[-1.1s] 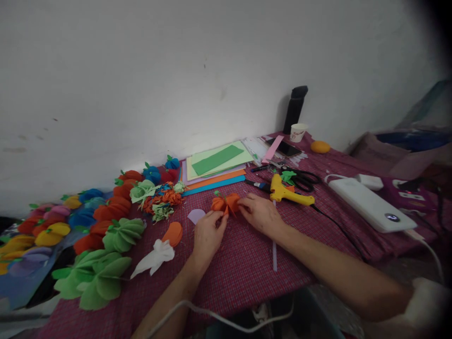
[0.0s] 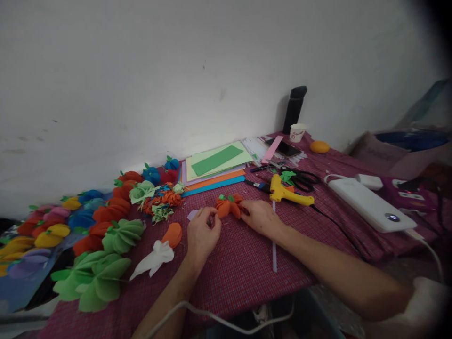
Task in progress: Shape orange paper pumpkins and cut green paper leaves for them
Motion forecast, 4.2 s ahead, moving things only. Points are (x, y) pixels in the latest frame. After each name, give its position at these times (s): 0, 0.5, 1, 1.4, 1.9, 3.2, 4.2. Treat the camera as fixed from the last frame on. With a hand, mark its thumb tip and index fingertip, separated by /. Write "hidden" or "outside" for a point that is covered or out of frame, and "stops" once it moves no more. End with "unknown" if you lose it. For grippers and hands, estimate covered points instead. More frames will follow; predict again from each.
left hand: (216, 216)/(220, 215) (217, 217)/(221, 215) (216, 215)/(220, 212) (214, 213)/(216, 210) (212, 213)/(217, 211) (210, 215)/(215, 202) (221, 222)/(218, 202)

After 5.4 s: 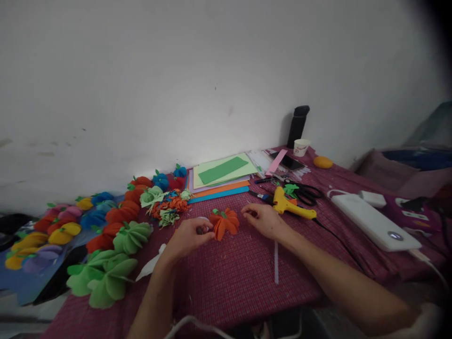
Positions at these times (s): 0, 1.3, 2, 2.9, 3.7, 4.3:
left hand: (213, 234)/(215, 233) (209, 224)/(214, 212) (206, 227)/(208, 228) (213, 228)/(215, 228) (96, 238)/(101, 235) (114, 240)/(118, 241)
right hand: (245, 214)/(240, 215) (232, 227)/(228, 225) (233, 225)/(228, 223) (233, 219)/(239, 223) (232, 219)/(233, 218) (233, 222)/(232, 222)

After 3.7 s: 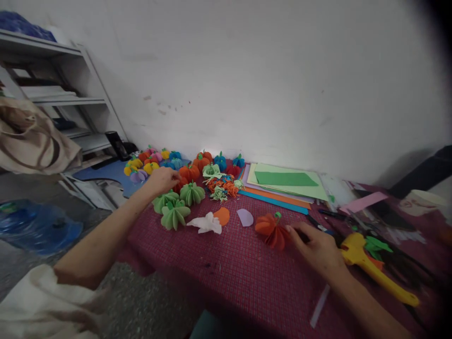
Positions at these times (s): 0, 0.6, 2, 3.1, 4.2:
light green paper pumpkin: (192, 194) (192, 194) (248, 250) (257, 275) (265, 296)
left hand: (178, 180)/(179, 180) (184, 188)/(184, 190) (237, 255)/(239, 258) (245, 266)/(242, 271) (256, 307)/(267, 306)
right hand: (289, 230)/(286, 229) (287, 232)/(284, 232) (262, 253)/(252, 246) (263, 263)/(256, 268) (266, 272)/(257, 271)

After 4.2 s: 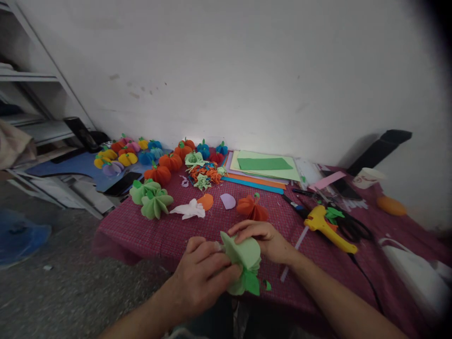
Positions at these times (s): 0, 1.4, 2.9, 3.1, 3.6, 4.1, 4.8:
light green paper pumpkin: (242, 264) (230, 246) (218, 237) (218, 237) (218, 237) (218, 236) (217, 232)
left hand: (233, 272)/(242, 270) (220, 242)/(223, 243) (198, 236)/(198, 232) (199, 245)/(204, 240) (204, 248)/(204, 241) (206, 261)/(210, 251) (203, 241)/(204, 240)
right hand: (243, 244)/(235, 244) (238, 236)/(230, 234) (236, 234)/(235, 227) (237, 233)/(235, 231) (239, 234)/(235, 225) (238, 238)/(236, 234) (238, 239)/(228, 239)

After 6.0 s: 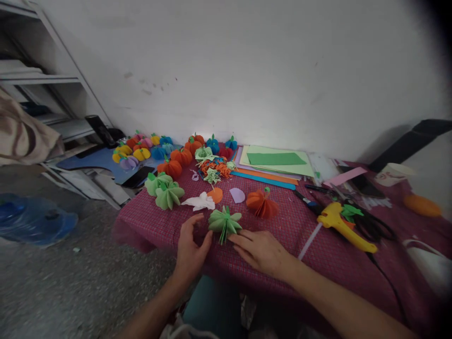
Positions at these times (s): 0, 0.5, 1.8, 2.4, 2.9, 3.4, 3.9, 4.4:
left hand: (208, 231)/(204, 217) (210, 225)/(212, 225) (211, 233)/(211, 227) (216, 238)/(216, 240) (217, 240)/(216, 241) (215, 238)/(214, 239) (214, 238)/(213, 239) (216, 241)/(215, 243)
right hand: (238, 247)/(228, 240) (238, 246)/(229, 238) (239, 245)/(231, 241) (238, 242)/(239, 236) (242, 236)/(238, 227) (243, 233)/(239, 225) (240, 236)/(238, 225) (247, 230)/(238, 231)

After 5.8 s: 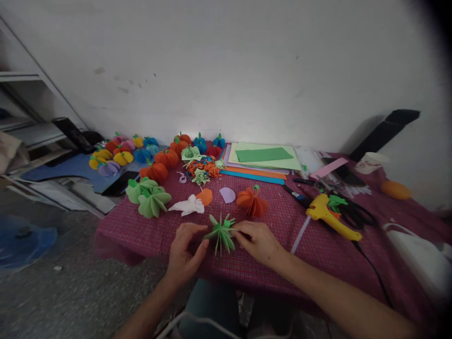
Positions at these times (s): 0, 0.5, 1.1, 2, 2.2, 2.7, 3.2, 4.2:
light green paper pumpkin: (221, 233) (221, 235) (224, 238) (224, 237) (224, 238) (224, 238) (224, 238) (220, 243)
left hand: (205, 241)/(207, 230) (210, 237)/(211, 238) (215, 237)/(217, 238) (219, 233)/(220, 238) (218, 234)/(219, 238) (218, 233)/(219, 238) (216, 234)/(219, 235) (201, 247)/(205, 246)
right hand: (235, 233)/(230, 237) (234, 235)/(230, 241) (234, 234)/(228, 236) (233, 233)/(228, 233) (233, 231)/(228, 231) (233, 231)/(227, 230) (235, 232)/(229, 220) (234, 259)/(235, 251)

